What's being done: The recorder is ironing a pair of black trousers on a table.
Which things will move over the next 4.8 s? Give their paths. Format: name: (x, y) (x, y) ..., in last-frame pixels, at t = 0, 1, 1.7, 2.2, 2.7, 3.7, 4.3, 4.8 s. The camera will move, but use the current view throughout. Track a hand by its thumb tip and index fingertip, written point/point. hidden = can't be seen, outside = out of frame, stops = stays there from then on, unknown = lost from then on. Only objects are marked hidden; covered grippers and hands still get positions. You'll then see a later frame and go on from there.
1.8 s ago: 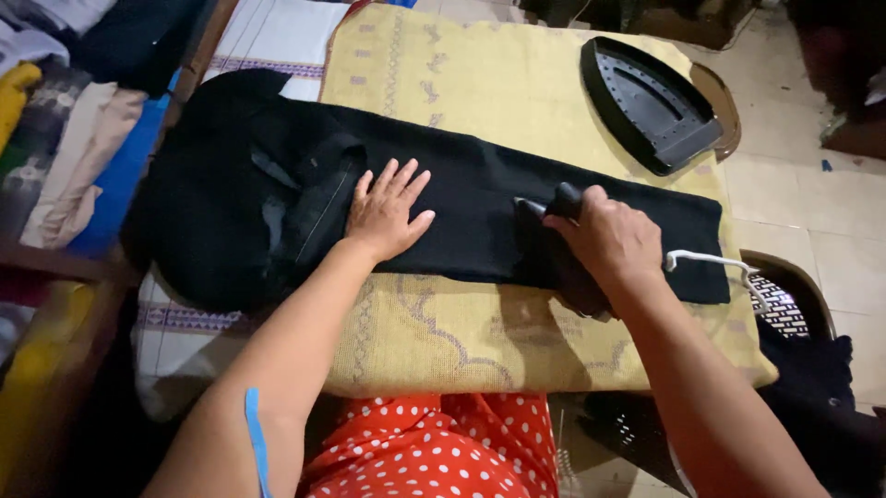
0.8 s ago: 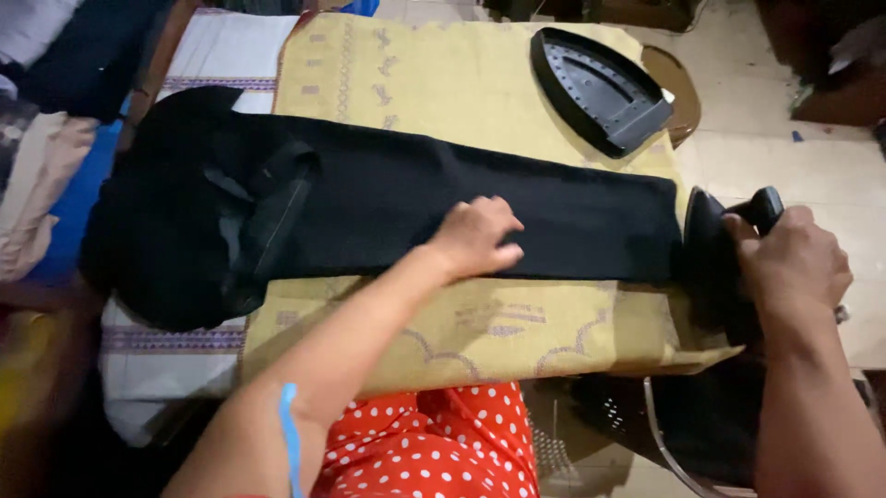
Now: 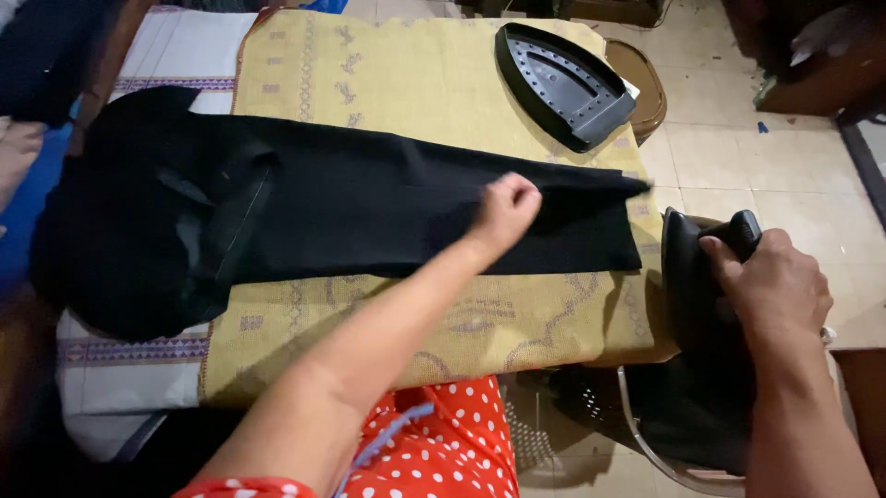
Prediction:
black clothes iron with white cord: (712, 284) (536, 231) (540, 208) (562, 210) (578, 213) (613, 222) (626, 224) (625, 267)
left hand: (536, 191)/(533, 193) (327, 197)/(319, 169) (333, 195)/(323, 168) stops
right hand: (706, 245)/(760, 260) (513, 192)/(557, 188) (525, 164)/(566, 165) (550, 167)/(590, 165) (570, 169)/(612, 168) (611, 176)/(660, 181) (622, 182)/(666, 192) (614, 222)/(664, 234)

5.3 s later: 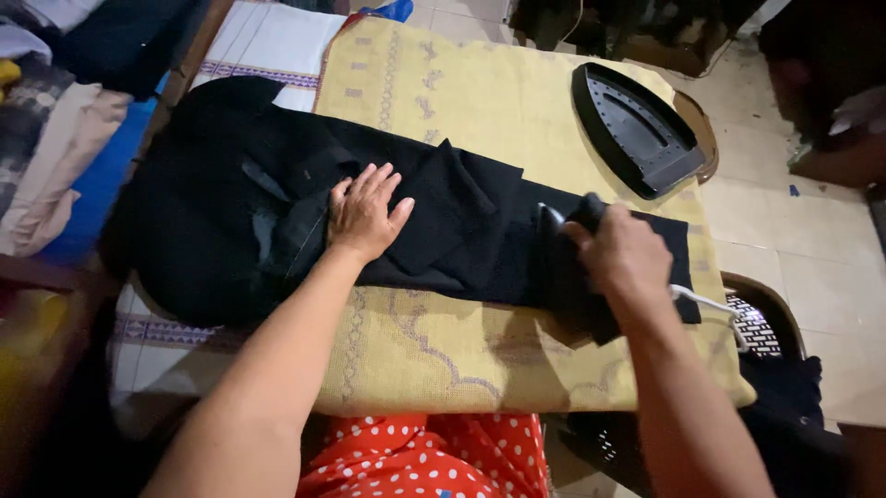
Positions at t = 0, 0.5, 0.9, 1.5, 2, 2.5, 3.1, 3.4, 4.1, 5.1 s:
black clothes iron with white cord: (581, 270) (559, 242) (551, 239) (542, 240) (540, 259) (549, 265) (571, 265) (574, 241) (595, 257) (620, 256)
right hand: (568, 230)/(609, 233) (546, 194)/(581, 196) (533, 188)/(570, 192) (523, 188)/(557, 192) (521, 214)/(561, 217) (539, 216)/(580, 218) (563, 220)/(608, 218) (573, 192)/(614, 195) (593, 209)/(630, 215) (625, 210)/(666, 214)

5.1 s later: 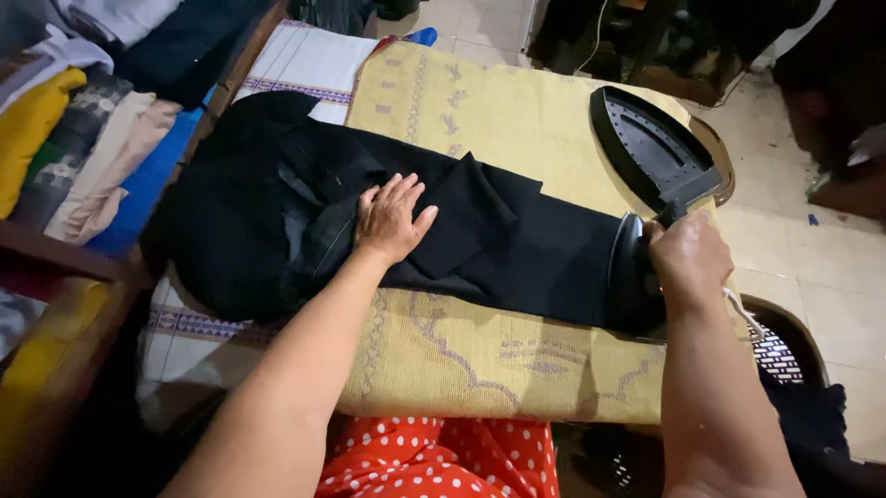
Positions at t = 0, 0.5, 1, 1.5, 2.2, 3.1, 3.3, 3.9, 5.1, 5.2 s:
black clothes iron with white cord: (642, 273) (662, 285) (668, 288) (673, 290) (693, 293) (710, 308) (695, 298) (589, 301) (546, 268) (545, 269)
left hand: (431, 211)/(419, 185) (434, 211)/(420, 183) (433, 212)/(420, 184) (432, 211)/(418, 184) (433, 212)/(420, 186) (433, 212)/(418, 184) (434, 216)/(419, 189) (457, 123)/(451, 108) (356, 222)/(347, 200) (362, 257)/(344, 234)
right hand: (648, 227)/(688, 232) (666, 239)/(710, 248) (674, 244)/(718, 255) (675, 246)/(721, 258) (702, 245)/(750, 257) (708, 263)/(747, 282) (678, 262)/(725, 273) (574, 287)/(612, 268) (526, 251)/(559, 231) (524, 253)/(555, 232)

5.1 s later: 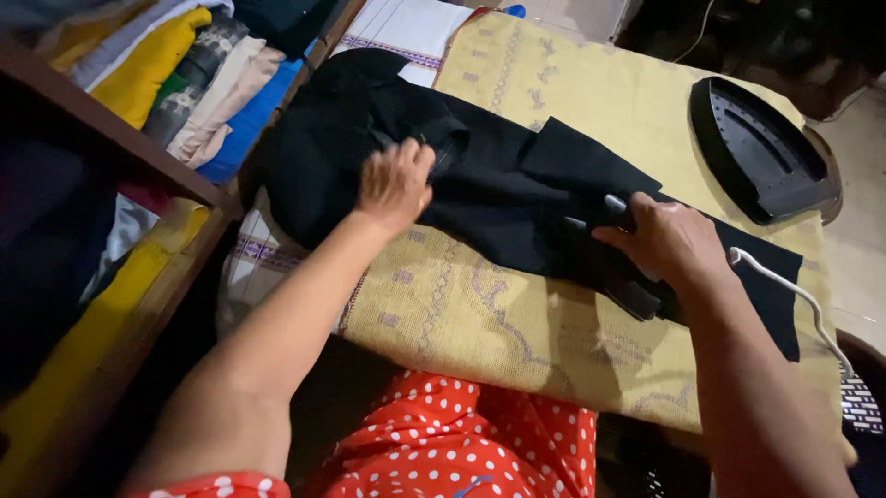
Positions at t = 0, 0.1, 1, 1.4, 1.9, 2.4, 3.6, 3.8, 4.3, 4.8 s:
black clothes iron with white cord: (616, 260) (616, 261) (604, 252) (602, 252) (606, 257) (584, 255) (574, 239) (558, 244) (535, 254) (532, 268)
black trousers: (491, 187) (494, 185) (495, 183) (496, 184) (492, 187) (495, 181) (482, 177) stops
left hand: (429, 189)/(424, 165) (430, 224)/(416, 199) (326, 203)/(270, 149) (321, 223)/(327, 205) (344, 103)/(298, 46) (378, 159)/(335, 135) (398, 225)/(393, 209) (387, 164)/(375, 167) (368, 170)/(373, 169) (425, 197)/(433, 167)
right hand: (599, 239)/(637, 224) (596, 241)/(632, 225) (588, 231)/(623, 211) (585, 231)/(622, 214) (587, 237)/(624, 218) (568, 246)/(603, 222) (553, 228)/(587, 205) (536, 239)/(568, 211) (518, 247)/(550, 220) (522, 268)/(553, 239)

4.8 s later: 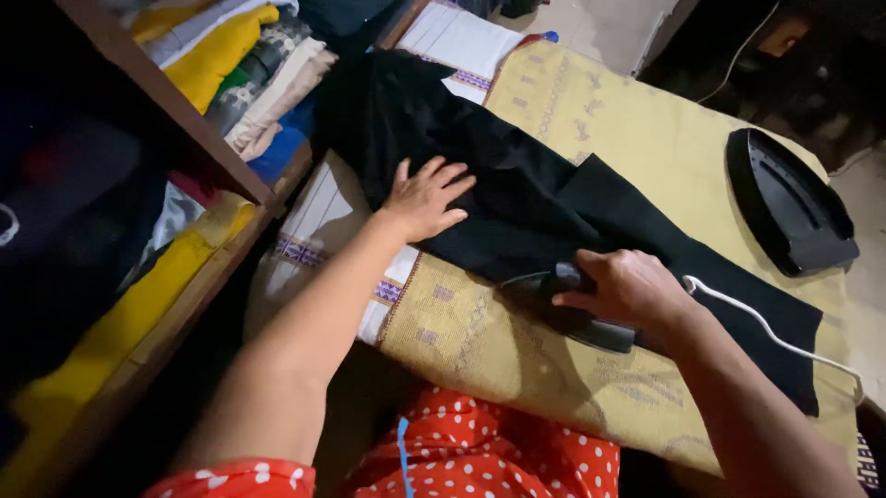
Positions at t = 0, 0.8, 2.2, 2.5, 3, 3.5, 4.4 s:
black clothes iron with white cord: (570, 304) (535, 267) (512, 272) (529, 281) (583, 304) (631, 323) (651, 333)
left hand: (462, 219)/(473, 190) (460, 185)/(463, 172) (414, 209)/(422, 168) (412, 208)/(421, 169) (411, 210)/(420, 170) (412, 212)/(419, 172) (526, 300)/(542, 257)
right hand: (560, 303)/(594, 278) (513, 239)/(552, 230) (492, 262)/(522, 235) (511, 269)/(541, 245) (565, 291)/(601, 272) (619, 309)/(654, 293) (639, 320)/(675, 303)

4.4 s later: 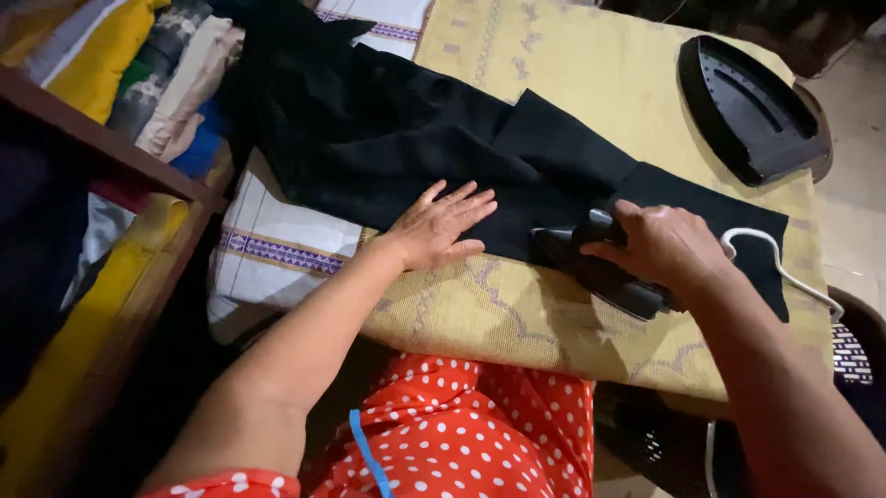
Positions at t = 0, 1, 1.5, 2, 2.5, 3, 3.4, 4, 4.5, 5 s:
black clothes iron with white cord: (604, 263) (728, 295) (653, 264) (684, 260) (752, 289) (586, 249) (468, 228) (423, 220) (426, 231) (460, 238)
left hand: (480, 249)/(492, 203) (471, 236)/(481, 191) (417, 201)/(412, 174) (372, 199)/(353, 188) (373, 203)/(355, 193) (371, 198)/(350, 183) (361, 193)/(344, 182) (350, 183)/(342, 192) stops
right hand: (589, 251)/(625, 229) (712, 269)/(757, 259) (636, 252)/(684, 237) (666, 235)/(711, 226) (741, 254)/(792, 261) (566, 239)/(612, 218) (444, 216)/(483, 193) (399, 209)/(430, 179) (398, 227)/(430, 196) (435, 226)/(470, 199)

